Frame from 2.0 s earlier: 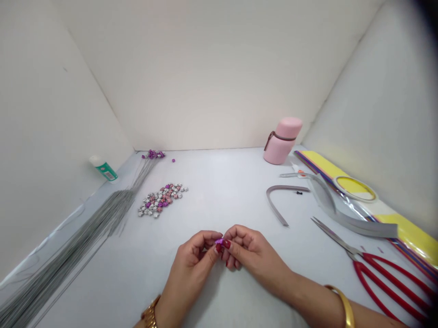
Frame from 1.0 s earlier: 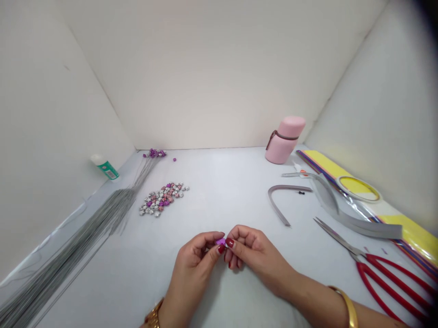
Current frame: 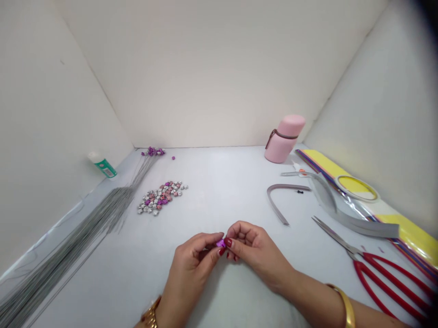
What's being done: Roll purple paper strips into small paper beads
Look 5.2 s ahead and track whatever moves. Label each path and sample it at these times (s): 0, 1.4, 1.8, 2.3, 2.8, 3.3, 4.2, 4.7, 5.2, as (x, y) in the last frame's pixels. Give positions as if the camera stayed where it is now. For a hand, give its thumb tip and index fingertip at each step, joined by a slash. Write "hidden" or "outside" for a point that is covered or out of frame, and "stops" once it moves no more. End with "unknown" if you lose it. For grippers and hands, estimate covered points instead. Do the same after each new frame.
left hand: (222, 248)/(227, 238) (224, 250)/(231, 243) (223, 251)/(233, 248) (222, 248)/(234, 239) (222, 241)/(214, 228) (218, 242)/(214, 228) (220, 243)/(215, 233) (221, 245)/(217, 235) (220, 243)/(218, 231)
right hand: (224, 239)/(229, 243) (225, 245)/(228, 240) (224, 244)/(230, 246) (225, 238)/(225, 240) (223, 246)/(229, 252) (222, 245)/(227, 252) (224, 250)/(223, 262) (219, 253)/(222, 260) (220, 248)/(225, 256)

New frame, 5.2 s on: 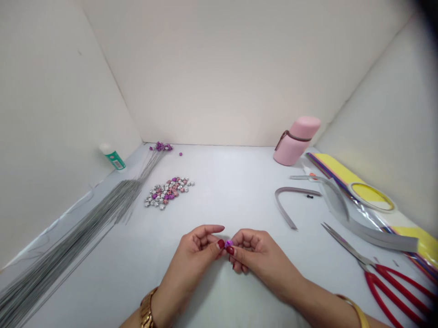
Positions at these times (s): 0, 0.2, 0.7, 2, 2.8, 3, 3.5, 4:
left hand: (227, 241)/(225, 230) (227, 242)/(222, 227) (224, 240)/(222, 226) (227, 238)/(218, 226) (233, 246)/(232, 233) (236, 245)/(243, 245) (233, 241)/(231, 245) (227, 239)/(228, 246)
right hand: (227, 246)/(232, 255) (227, 246)/(230, 254) (230, 240)/(228, 256) (232, 244)/(231, 259) (232, 242)/(233, 257) (232, 242)/(235, 257) (234, 241)/(230, 251) (233, 250)/(220, 246)

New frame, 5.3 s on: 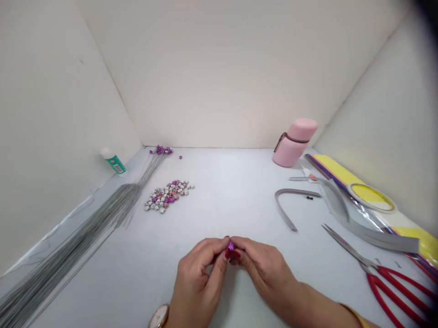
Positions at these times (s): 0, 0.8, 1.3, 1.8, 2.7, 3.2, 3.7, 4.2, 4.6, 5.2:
small folded purple paper bead: (231, 246) (230, 245) (230, 242) (232, 240) (230, 239) (230, 238) (232, 237) (231, 243) (232, 244) (230, 240)
left hand: (226, 256)/(237, 245) (224, 255)/(236, 246) (221, 251)/(235, 241) (227, 246)/(236, 237) (226, 241)/(235, 236) (226, 241)/(234, 234) (228, 247)/(236, 240) (227, 251)/(234, 248) (226, 252)/(234, 252) (226, 246)/(237, 241)
right hand: (237, 252)/(226, 253) (237, 250)/(226, 251) (236, 249)/(226, 248) (236, 244)/(226, 246) (239, 242)/(226, 229) (233, 239)/(223, 238) (234, 240)/(229, 245) (237, 248)/(227, 250) (239, 252)/(226, 251) (236, 243)/(226, 236)

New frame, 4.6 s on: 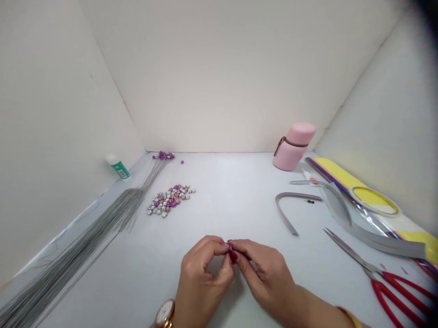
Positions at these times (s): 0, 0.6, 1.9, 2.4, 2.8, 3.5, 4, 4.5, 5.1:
left hand: (225, 255)/(232, 255) (225, 249)/(236, 244) (227, 253)/(233, 255) (223, 251)/(229, 243) (223, 248)/(231, 241) (226, 255)/(233, 248) stops
right hand: (238, 255)/(225, 254) (235, 246)/(226, 239) (234, 253)/(222, 251) (234, 250)/(226, 245) (237, 250)/(225, 243) (237, 251)/(223, 245) (237, 252)/(225, 250) (236, 251)/(226, 250) (238, 254)/(225, 250)

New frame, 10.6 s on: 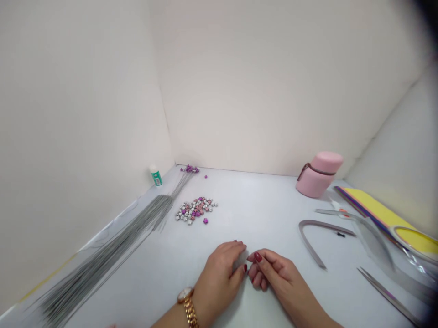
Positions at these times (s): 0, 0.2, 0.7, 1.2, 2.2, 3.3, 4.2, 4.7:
bundle of narrow patterned paper strips: (302, 224) (302, 224) (302, 224) (294, 216) (246, 277) (251, 281) (313, 236) hidden
single purple paper strip: hidden hidden hidden hidden hidden (250, 289) (196, 227) (223, 251)
left hand: (240, 265)/(249, 247) (222, 245)/(223, 224) (226, 247)/(230, 236) (231, 256)/(236, 246) (261, 279)/(263, 298) (251, 283)/(254, 301) (202, 229)/(205, 226) (226, 242)/(228, 239)
right hand: (255, 253)/(251, 267) (255, 254)/(249, 265) (277, 244)/(270, 237) (302, 236)/(301, 226) (260, 266)/(249, 264) (256, 268)/(253, 273) (314, 233)/(308, 231) unknown

